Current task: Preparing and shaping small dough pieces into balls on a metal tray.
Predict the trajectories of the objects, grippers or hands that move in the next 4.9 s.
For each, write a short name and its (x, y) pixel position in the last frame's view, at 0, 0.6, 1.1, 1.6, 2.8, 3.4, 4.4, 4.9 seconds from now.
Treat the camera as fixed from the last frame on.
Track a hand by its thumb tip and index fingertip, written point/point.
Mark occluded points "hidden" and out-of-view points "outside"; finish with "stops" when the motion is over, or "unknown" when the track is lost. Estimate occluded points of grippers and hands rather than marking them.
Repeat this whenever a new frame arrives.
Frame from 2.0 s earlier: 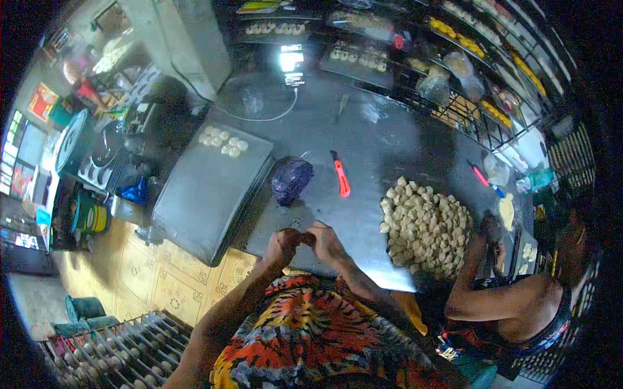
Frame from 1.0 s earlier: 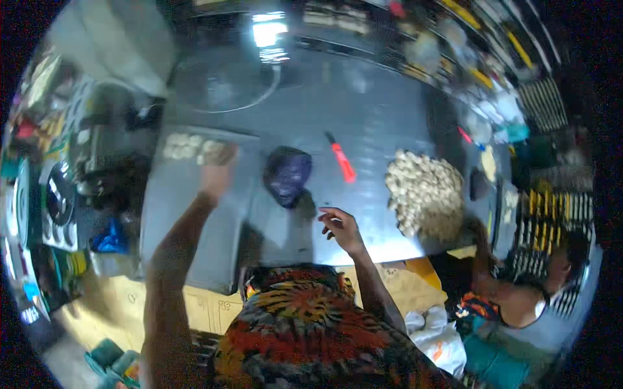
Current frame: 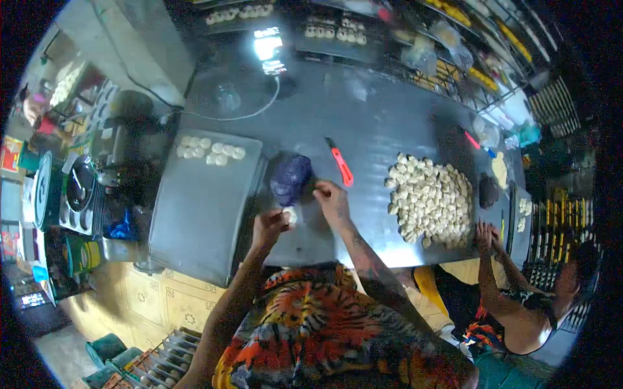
small white dough ball: (289, 216) (258, 222) (285, 231) (293, 226) (292, 213) (229, 160) stops
left hand: (285, 219)/(287, 215) (261, 230)/(262, 228) (286, 229)/(290, 235) (290, 228)/(291, 225) (281, 216)/(282, 210) (231, 168)/(232, 158) (279, 239)/(281, 232) (280, 234)/(283, 226)
right hand: (314, 206)/(313, 196) (316, 182)/(313, 175) (308, 208)/(307, 205) (302, 230)/(298, 218) (303, 215)/(298, 208) (303, 219)/(301, 204) (414, 192)/(418, 182) (396, 215)/(399, 209)

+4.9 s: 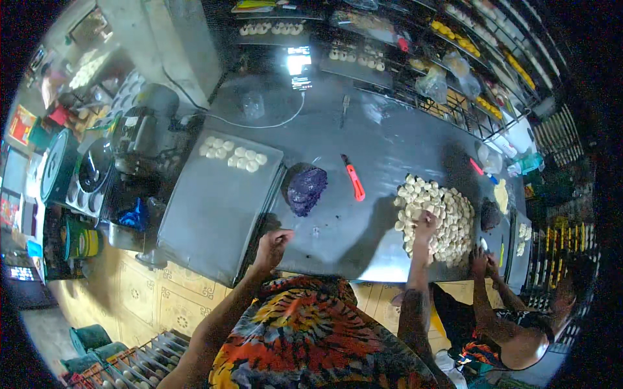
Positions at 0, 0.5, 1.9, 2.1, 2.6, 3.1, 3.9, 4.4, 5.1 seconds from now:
small white dough ball: (422, 216) (302, 244) (259, 254) stops
left hand: (289, 241)/(293, 234) (304, 245)/(305, 245) (261, 257)/(260, 262) (263, 258)/(262, 263) (259, 260)/(261, 260) (258, 261)/(259, 260) (257, 259)/(260, 263) stops
right hand: (400, 231)/(402, 226) (321, 236)/(318, 230) (286, 93)/(297, 72) (297, 90)/(310, 70) (299, 87)/(312, 66) (302, 86)/(309, 69) (303, 83)/(312, 68) (304, 85)/(311, 68) (297, 87)/(312, 68)

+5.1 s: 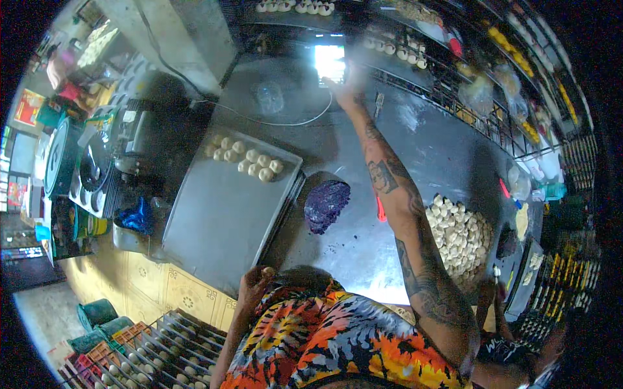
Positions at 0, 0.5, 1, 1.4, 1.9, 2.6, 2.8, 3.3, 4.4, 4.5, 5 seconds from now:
small white dough ball: (267, 272) (268, 271) (267, 272) (270, 271) (269, 272) (304, 267) (299, 261) (300, 257) (327, 265) (331, 263) (342, 276)
left hand: (269, 273)/(272, 277) (270, 276)/(270, 272) (270, 275)/(271, 271) (273, 272)/(276, 275) (272, 272)/(273, 275) (305, 268)/(306, 266) (300, 259)/(297, 260) (299, 254)/(297, 256) (323, 261)/(322, 254) (330, 261)/(330, 254) (335, 270)/(340, 266)
right hand: (325, 81)/(345, 59) (337, 79)/(350, 60) (340, 76)/(347, 57) (348, 72)/(352, 60) (347, 77)/(353, 67) (352, 193)/(346, 182) (355, 199)/(350, 188) (350, 198)/(346, 192) (329, 258)/(330, 247) (333, 256)/(335, 246) (346, 271)/(341, 265)

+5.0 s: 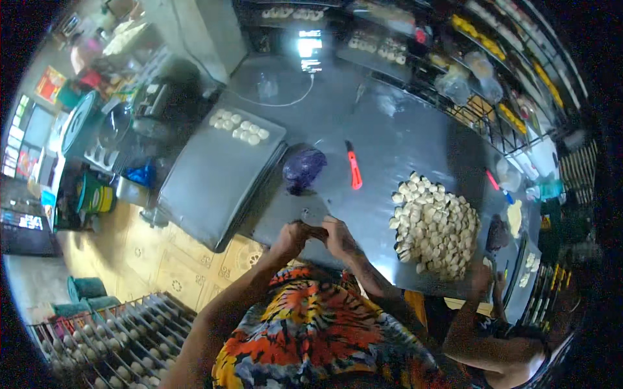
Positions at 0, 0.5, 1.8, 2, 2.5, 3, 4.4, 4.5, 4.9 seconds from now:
small white dough ball: (311, 230) (277, 200) (198, 144) stops
small white dough ball: hidden hidden hidden (435, 227) (266, 210) (257, 236) (272, 224) (279, 220) (287, 203)
left hand: (310, 233)/(315, 231) (273, 202)/(275, 196) (234, 213)/(237, 202) (279, 224)/(283, 213) (267, 217)/(271, 215) (259, 239)/(259, 239) (276, 224)/(280, 225) (277, 219)/(282, 220) (289, 212)/(291, 212)
right hand: (319, 234)/(316, 228) (287, 205)/(285, 193) (423, 232)/(430, 224) (429, 229)/(433, 221) (325, 175)/(326, 164) (327, 165)/(323, 158) (325, 181)/(327, 183) (324, 185)/(328, 187) (303, 214)/(303, 205)

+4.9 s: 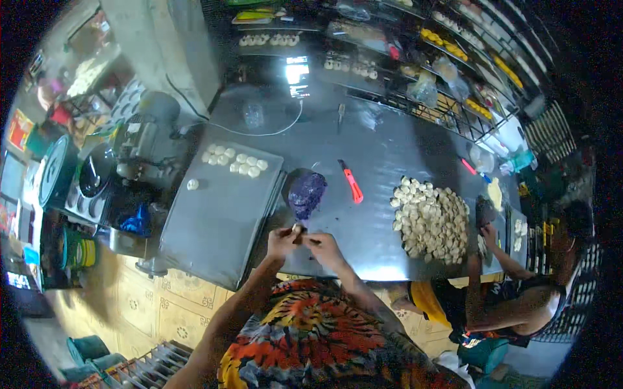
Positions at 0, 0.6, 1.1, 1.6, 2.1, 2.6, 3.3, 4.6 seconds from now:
small white dough ball: (297, 229) (315, 235) (314, 240) (256, 224) (185, 196) stops
left hand: (300, 236)/(301, 236) (312, 236)/(314, 234) (317, 255)/(319, 248) (255, 230)/(258, 226) (193, 205)/(193, 194) (181, 260)/(172, 251) (259, 358)/(256, 355) (261, 350)/(262, 347)
right hand: (314, 236)/(313, 227) (323, 236)/(321, 229) (315, 251)/(309, 243) (262, 228)/(258, 223) (272, 212)/(269, 201) (300, 99)/(314, 78) (301, 93)/(317, 73) (306, 87)/(311, 78)

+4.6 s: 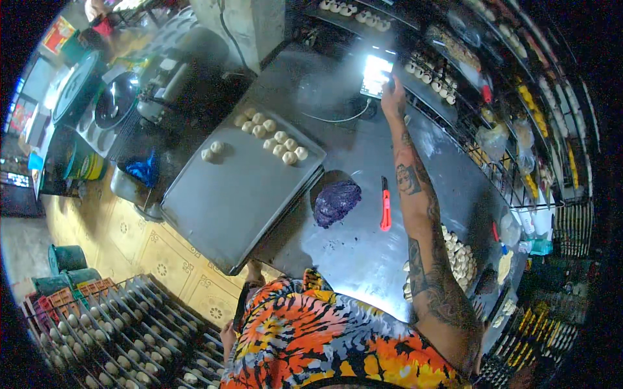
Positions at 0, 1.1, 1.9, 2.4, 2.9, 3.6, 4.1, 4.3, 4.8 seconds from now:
small white dough ball: hidden hidden hidden hidden hidden (428, 256) (331, 254) (301, 243) (279, 249)
left hand: (231, 322)/(233, 318) (232, 322)/(233, 319) (231, 323)/(228, 318) (233, 323)/(229, 316) (228, 310)/(225, 304) (253, 262)/(261, 257) (331, 261)/(330, 257) (299, 247)/(300, 245) (280, 257)/(279, 254)
right hand: (382, 84)/(391, 76) (367, 81)/(389, 74) (368, 84)/(387, 77) (382, 81)/(390, 74) (403, 134)/(410, 125) (413, 268)/(420, 257) (332, 255)/(340, 238) (342, 224)/(348, 211) (354, 205)/(354, 191)

